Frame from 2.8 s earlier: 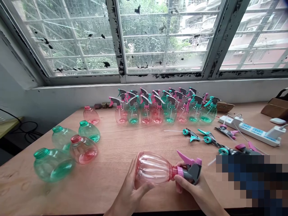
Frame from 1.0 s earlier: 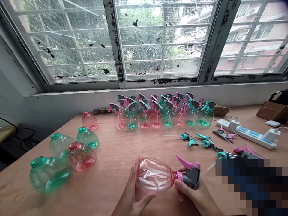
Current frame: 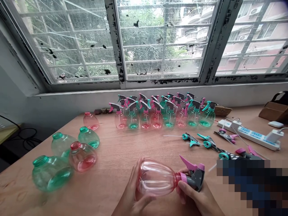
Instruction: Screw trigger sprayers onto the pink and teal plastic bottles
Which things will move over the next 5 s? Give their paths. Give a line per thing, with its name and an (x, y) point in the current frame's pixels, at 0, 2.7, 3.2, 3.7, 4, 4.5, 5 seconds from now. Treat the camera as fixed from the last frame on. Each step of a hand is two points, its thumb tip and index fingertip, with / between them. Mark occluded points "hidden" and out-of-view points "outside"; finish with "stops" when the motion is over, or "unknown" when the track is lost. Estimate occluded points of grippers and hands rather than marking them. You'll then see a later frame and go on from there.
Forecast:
translucent pink plastic bottle: (157, 178) (156, 178) (156, 178) (155, 182) (152, 182) (153, 183) (152, 187)
pink and gray trigger sprayer: (194, 178) (194, 182) (196, 182) (195, 184) (192, 190) (191, 186) (191, 189)
right hand: (180, 180)/(178, 176) (176, 187)/(176, 181) (178, 185)/(176, 181) (177, 188)/(175, 183) (174, 193)/(176, 189) (174, 192)/(173, 188) (173, 196)/(173, 189)

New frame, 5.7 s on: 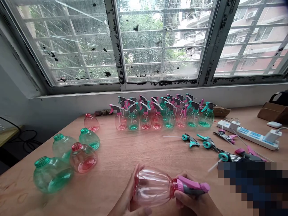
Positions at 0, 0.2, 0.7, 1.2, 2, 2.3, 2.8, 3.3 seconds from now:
right hand: (174, 193)/(175, 191) (175, 192)/(176, 194) (175, 190)/(176, 190) (175, 191)/(175, 192) (176, 188)/(173, 191) (175, 190)/(174, 190) (176, 189)/(174, 188) (177, 186)/(174, 183)

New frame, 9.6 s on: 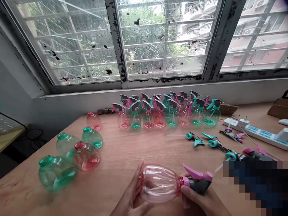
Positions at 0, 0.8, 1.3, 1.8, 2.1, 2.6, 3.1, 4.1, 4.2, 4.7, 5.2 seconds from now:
translucent pink plastic bottle: (160, 183) (159, 188) (159, 187) (159, 185) (158, 186) (159, 193) (157, 187) (157, 185) (158, 186) (156, 187) (155, 190)
pink and gray trigger sprayer: (198, 181) (197, 182) (198, 183) (198, 182) (196, 185) (202, 186) (200, 186) (195, 188) (196, 183) (195, 187) (195, 193)
left hand: (151, 204)/(142, 164) (153, 213)/(141, 167) (152, 209)/(142, 166) (150, 204)/(141, 165) (148, 207)/(141, 166) outside/(138, 167) (150, 208)/(140, 164) (147, 201)/(142, 165) (149, 202)/(143, 166) (148, 201)/(142, 165) (150, 207)/(140, 165)
right hand: (182, 185)/(177, 187) (182, 187)/(178, 187) (181, 187)/(177, 188) (182, 187)/(180, 198) (181, 191)/(177, 187) (184, 195)/(180, 196) (181, 193)/(178, 192) (179, 195)/(177, 190) (181, 191)/(177, 189) (179, 194)/(175, 180) (180, 201)/(177, 184)

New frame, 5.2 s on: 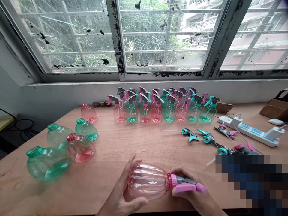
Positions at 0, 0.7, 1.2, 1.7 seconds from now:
translucent pink plastic bottle: (148, 182) (151, 179) (128, 157) (115, 129)
pink and gray trigger sprayer: (187, 185) (188, 193) (130, 139) (108, 115)
left hand: (143, 198)/(135, 158) (150, 197)/(142, 166) (131, 167)/(121, 151) (116, 135)/(113, 133)
right hand: (172, 192)/(171, 177) (183, 198)/(177, 163) (167, 186)/(164, 205) (165, 192)/(167, 210)

